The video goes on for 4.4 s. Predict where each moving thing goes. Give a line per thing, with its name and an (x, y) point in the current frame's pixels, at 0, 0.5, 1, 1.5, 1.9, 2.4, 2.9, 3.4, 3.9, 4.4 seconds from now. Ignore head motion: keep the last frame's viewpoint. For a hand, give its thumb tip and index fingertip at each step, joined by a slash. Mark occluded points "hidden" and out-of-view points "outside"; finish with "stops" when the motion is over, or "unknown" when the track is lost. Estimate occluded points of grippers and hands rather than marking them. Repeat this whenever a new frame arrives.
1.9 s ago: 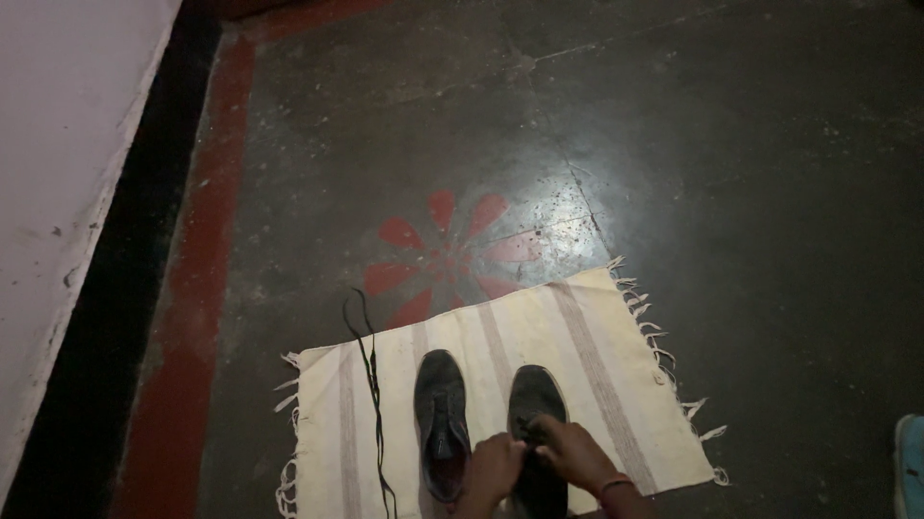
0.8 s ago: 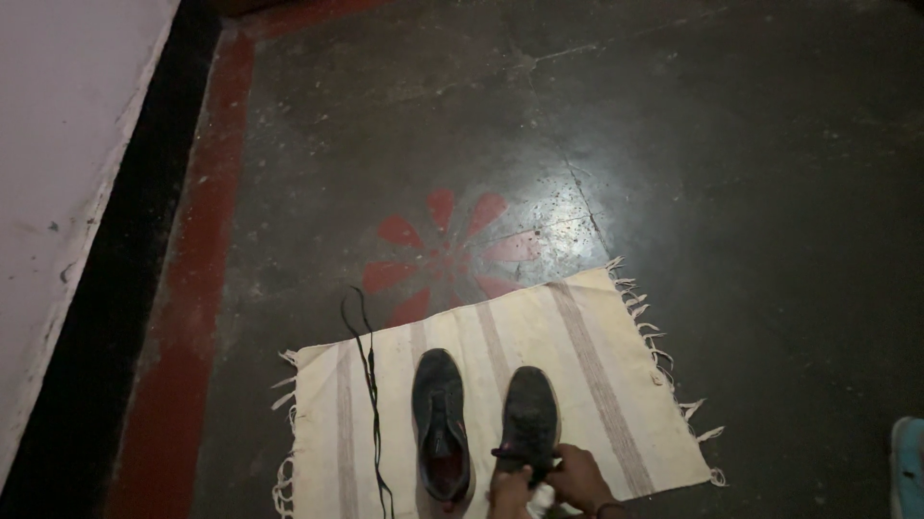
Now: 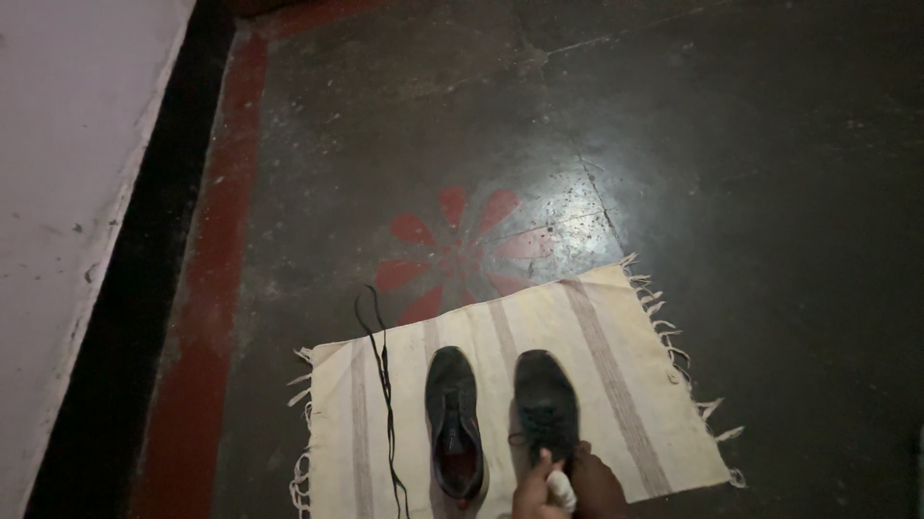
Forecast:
black shoe with tied laces: (546, 421) (551, 434) (552, 430) (558, 426) (555, 422) (551, 424) (543, 414) (540, 417) (531, 420) (464, 451)
left hand: (549, 436)/(577, 449) (532, 433)/(546, 439) (529, 434)/(540, 443) (559, 450)/(570, 455) (566, 451)/(566, 452) (549, 481)/(532, 464) (553, 467)/(547, 440) (548, 462)/(533, 430) (512, 472)/(495, 452) (432, 484)/(417, 475)
right hand: (559, 475)/(571, 453) (553, 484)/(567, 456) (562, 480)/(562, 445) (581, 463)/(588, 431) (587, 457)/(586, 421) (592, 461)/(584, 429) (586, 450)/(577, 416) (577, 452)/(577, 424) (582, 449)/(584, 421) (548, 431)/(540, 413)

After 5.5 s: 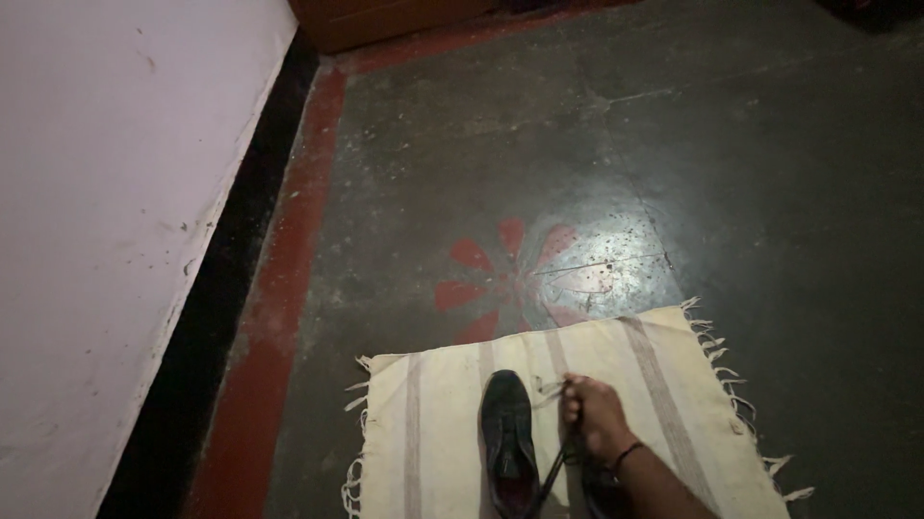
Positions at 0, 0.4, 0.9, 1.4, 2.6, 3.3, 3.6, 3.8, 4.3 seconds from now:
black shoe without laces: (508, 443) (508, 443) (508, 443) (545, 468) (563, 495) (551, 493) (547, 479) (519, 465) (508, 463)
loose black shoelace: (559, 461) (561, 502) (546, 454) outside hidden hidden hidden (695, 450) outside
left hand: (519, 479)/(517, 481) (502, 461)/(495, 464) (534, 456)/(522, 452) (533, 484)/(522, 464) (528, 512)/(553, 501) outside/(530, 485) outside/(519, 469) (474, 514)/(501, 457) outside/(493, 451)
right hand: (573, 380)/(562, 377) (574, 403)/(565, 392) (575, 454)/(567, 441) (591, 464)/(585, 437) (613, 473)/(616, 486) (612, 460)/(600, 462) (607, 460)/(599, 444) outside/(612, 486) outside

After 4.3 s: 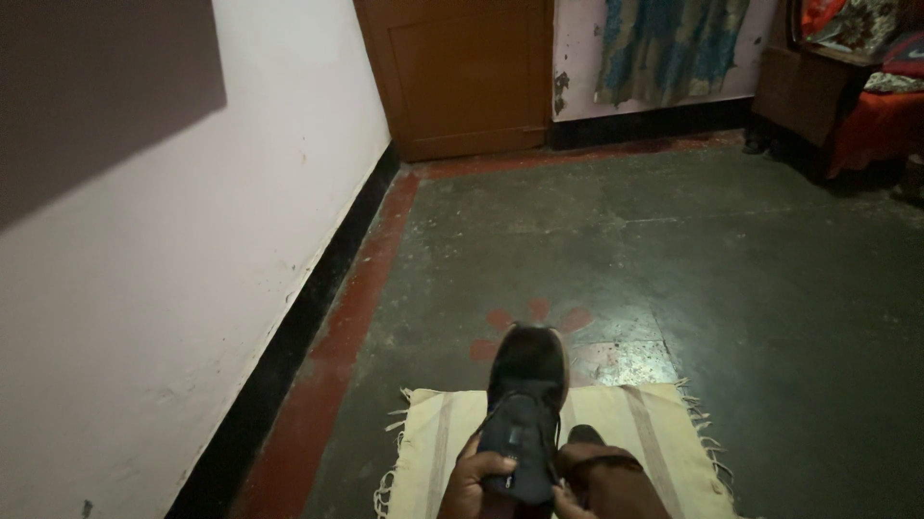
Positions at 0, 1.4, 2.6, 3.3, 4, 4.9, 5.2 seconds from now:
black shoe without laces: (523, 425) (501, 418) (505, 410) (542, 407) (553, 415) (539, 396) (552, 404)
loose black shoelace: (556, 458) hidden (551, 470) (569, 383) (565, 396) (527, 389) (540, 396)
left hand: (503, 461)/(512, 421) (493, 450)/(499, 409) (503, 399)/(506, 395) (548, 419)/(553, 396) (548, 419)/(556, 410) (527, 389)/(524, 382) (544, 394)/(544, 392)
right hand: (556, 498)/(558, 470) (540, 494)/(534, 471) (554, 431)/(554, 430) (581, 389)/(574, 376) (576, 398)/(578, 394) (549, 434)/(563, 388) (564, 436)/(572, 398)

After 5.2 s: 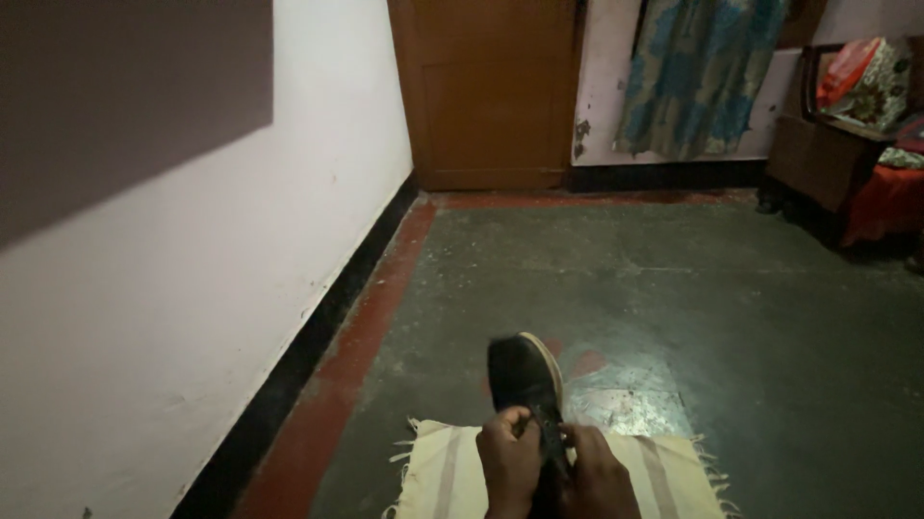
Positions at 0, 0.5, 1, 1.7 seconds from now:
loose black shoelace: (528, 420) (529, 417) (433, 393) (530, 417)
left hand: (533, 418)/(532, 415) (519, 421)/(516, 423) (296, 407)/(310, 399) (524, 433)/(522, 425)
right hand: (555, 461)/(562, 420) (581, 445)/(578, 417) (603, 437)/(614, 401) (575, 443)/(588, 400)

